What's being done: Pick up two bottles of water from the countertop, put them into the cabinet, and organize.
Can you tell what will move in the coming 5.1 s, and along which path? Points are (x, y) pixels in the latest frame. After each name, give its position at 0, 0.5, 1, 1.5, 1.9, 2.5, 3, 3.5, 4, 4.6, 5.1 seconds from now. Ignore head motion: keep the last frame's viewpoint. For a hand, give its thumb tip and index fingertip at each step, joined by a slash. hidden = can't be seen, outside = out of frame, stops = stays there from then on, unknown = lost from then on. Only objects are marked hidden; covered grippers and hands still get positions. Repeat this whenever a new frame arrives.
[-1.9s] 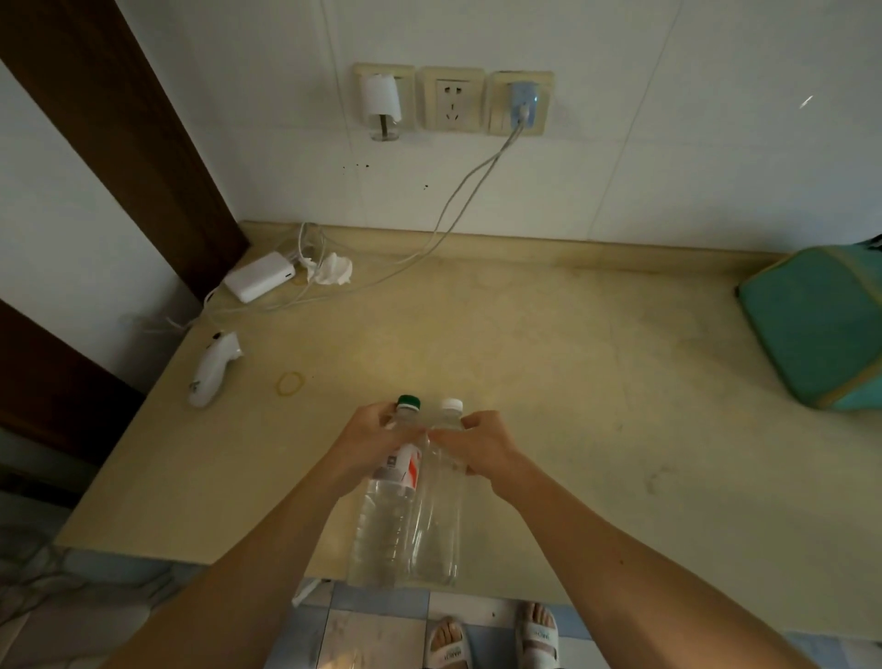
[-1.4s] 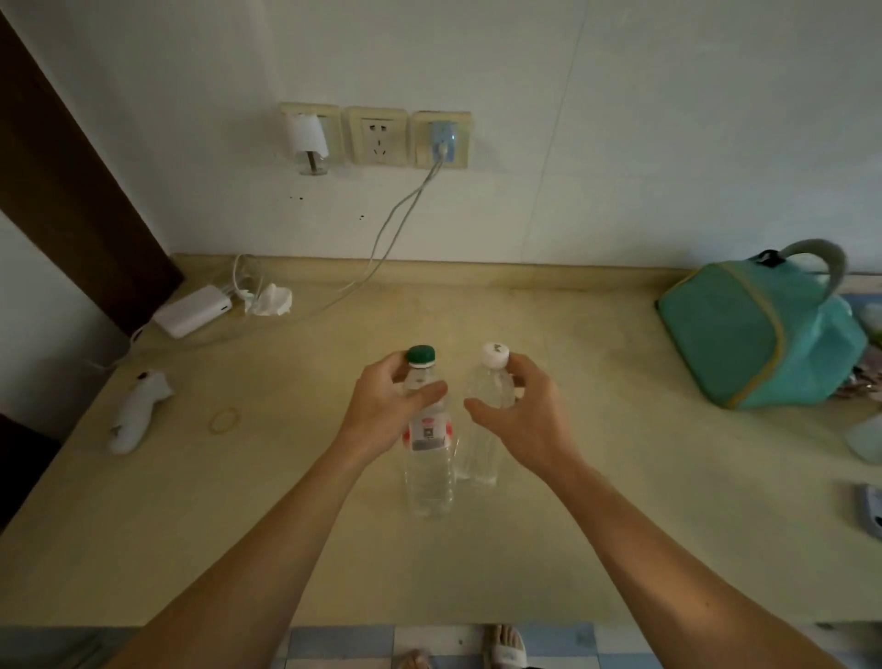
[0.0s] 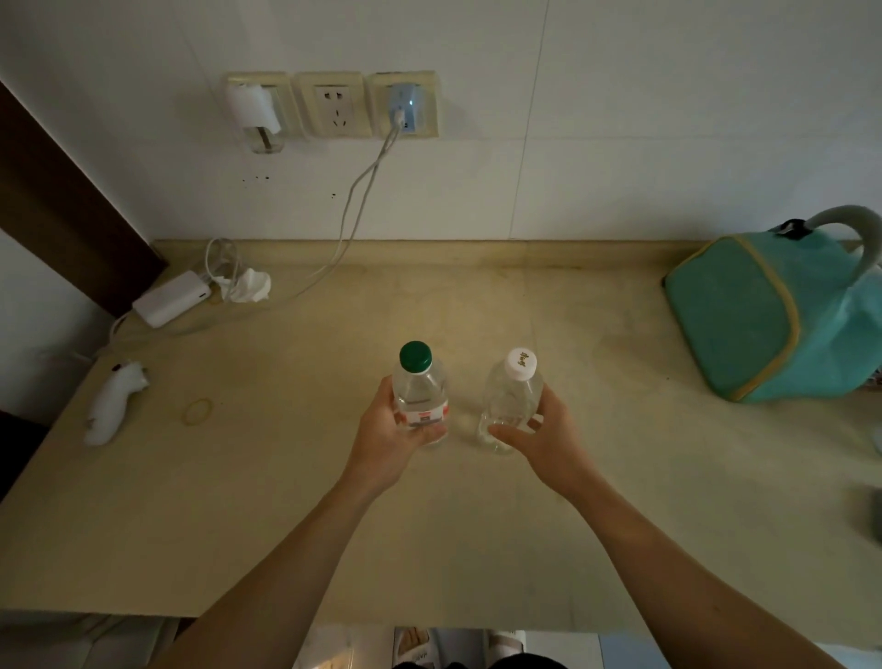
green-capped bottle with white and red label: (420, 396) (456, 269) hidden hidden hidden hidden hidden hidden hidden hidden hidden
clear white-capped bottle without label: (510, 400) (590, 298) hidden hidden hidden hidden hidden hidden hidden hidden hidden
left hand: (445, 431)/(422, 387) (493, 316)/(462, 249) unknown
right hand: (487, 431)/(506, 391) (546, 335)/(579, 297) unknown

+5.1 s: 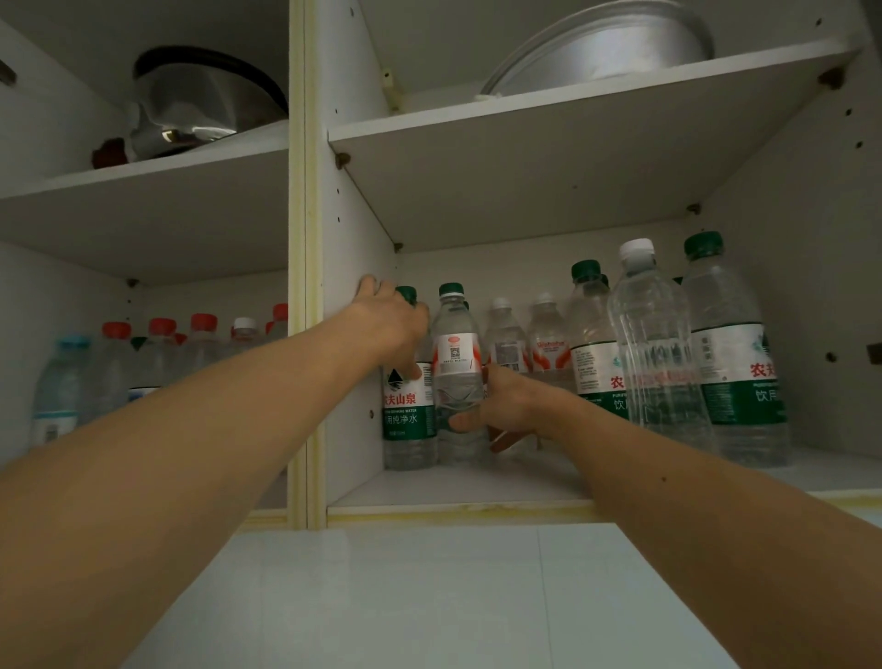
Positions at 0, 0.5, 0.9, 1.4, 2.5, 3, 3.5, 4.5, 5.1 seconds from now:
clear white-capped bottle without label: (660, 356) (660, 356) (660, 356) (657, 354) (685, 358) (620, 363) (572, 367) (563, 369) (596, 371)
green-capped bottle with green label: (408, 386) (408, 383) (410, 363) stops
green-capped bottle with green label: (597, 352) (597, 352) (597, 352) (597, 352) (528, 370) (514, 374) (513, 373) (511, 375) (531, 383)
green-capped bottle with green label: (667, 313) (667, 313) (667, 313) (667, 313) (667, 313) (667, 313) (667, 313) (667, 313) (679, 355)
green-capped bottle with green label: (732, 353) (732, 353) (732, 353) (732, 353) (732, 353) (732, 353) (732, 353) (732, 353) (758, 342)
left hand: (420, 376)/(411, 314) (421, 371)/(417, 297) (433, 322)/(424, 277) (560, 289)/(532, 257) (562, 359)/(503, 291) (548, 363)/(504, 289) (527, 417)/(516, 303) (533, 413)/(514, 311) (695, 360)/(639, 303)
right hand: (450, 424)/(460, 390) (445, 426)/(457, 385) (449, 411)/(461, 390) (641, 357)/(685, 288) (663, 379)/(708, 321) (609, 406)/(620, 358) (566, 409)/(563, 382) (567, 387)/(591, 374) (725, 378)/(769, 339)

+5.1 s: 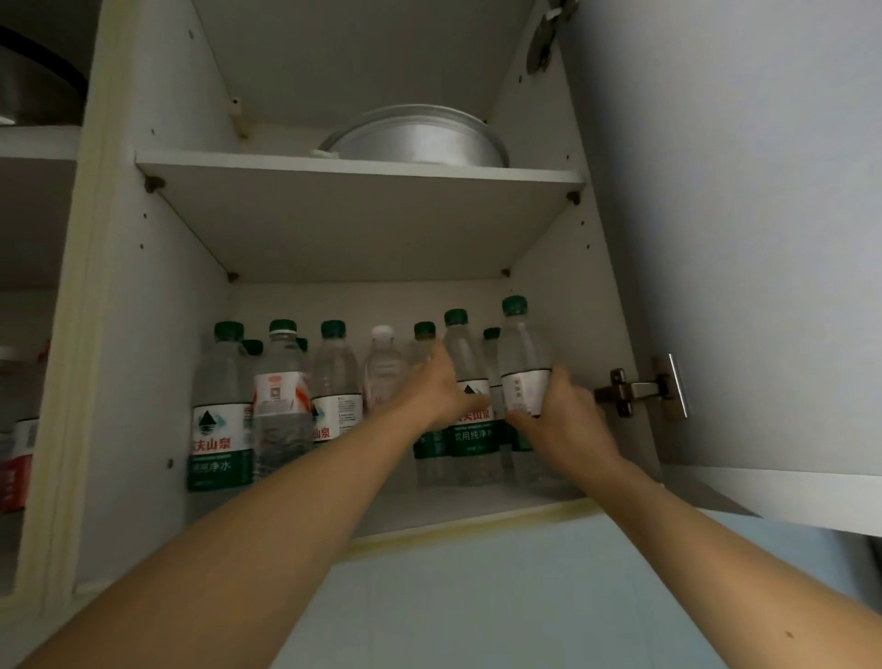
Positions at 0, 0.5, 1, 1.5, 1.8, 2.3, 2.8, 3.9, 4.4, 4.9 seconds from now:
green-capped bottle with green label: (425, 352) (425, 352) (450, 404) (451, 400) (445, 407) (441, 408) stops
green-capped bottle with green label: (467, 397) (497, 396) (500, 398) (500, 398) (500, 398) (500, 398) (500, 398) (489, 400) stops
green-capped bottle with green label: (525, 386) (543, 386) (543, 385) (543, 386) (542, 387) (541, 386) (537, 389) (526, 379) stops
left hand: (490, 399)/(453, 349) (518, 400)/(481, 361) (445, 313)/(424, 312) (438, 305)/(432, 318) (439, 320)/(433, 320) (437, 321)/(432, 321) (500, 359)/(481, 288) (491, 328)/(479, 309) (472, 318)/(471, 315) (473, 318)/(470, 322)
right hand: (508, 414)/(538, 383) (527, 426)/(564, 379) (528, 429)/(558, 377) (529, 431)/(559, 371) (527, 432)/(558, 370) (531, 432)/(560, 371) (534, 438)/(553, 381) (533, 440)/(520, 350) (545, 438)/(522, 356) (541, 439)/(524, 365)

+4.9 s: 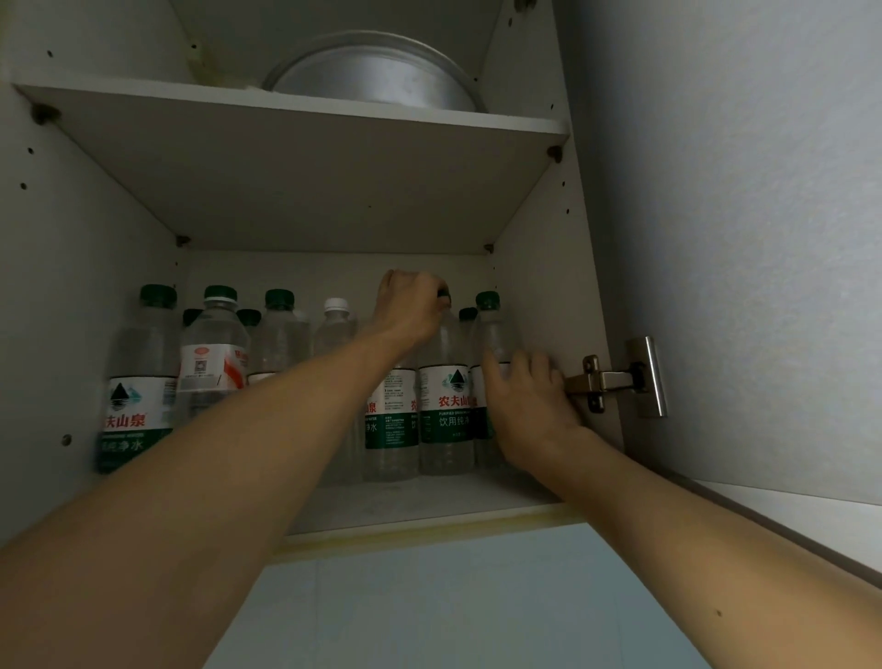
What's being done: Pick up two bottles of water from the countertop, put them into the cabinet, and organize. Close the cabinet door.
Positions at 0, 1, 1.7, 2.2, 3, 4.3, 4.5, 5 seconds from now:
green-capped bottle with green label: (445, 388) (358, 315) (358, 315) (358, 315) hidden hidden hidden hidden
grey cabinet door: (744, 241) (744, 241) hidden hidden outside (304, 115) (259, 117) (259, 117)
left hand: (442, 294)/(440, 299) outside/(806, 87) unknown

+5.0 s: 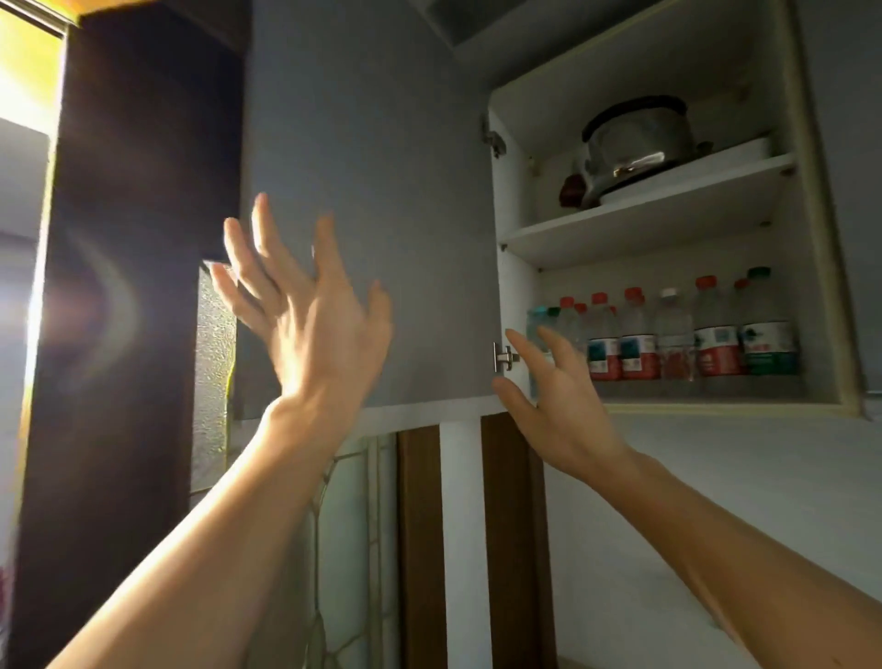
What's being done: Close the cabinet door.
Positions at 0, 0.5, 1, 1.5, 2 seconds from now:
grey cabinet door: (369, 207) (411, 214) (592, 209) (605, 229) (587, 244)
left hand: (374, 289)/(321, 227) (388, 247)/(298, 155) (673, 336)/(632, 278) (758, 342)/(714, 301) (748, 359)/(695, 322)
right hand: (495, 376)/(508, 323) (536, 330)/(554, 273) (745, 310)/(775, 225) (850, 336)/(867, 271) (844, 359)/(842, 316)

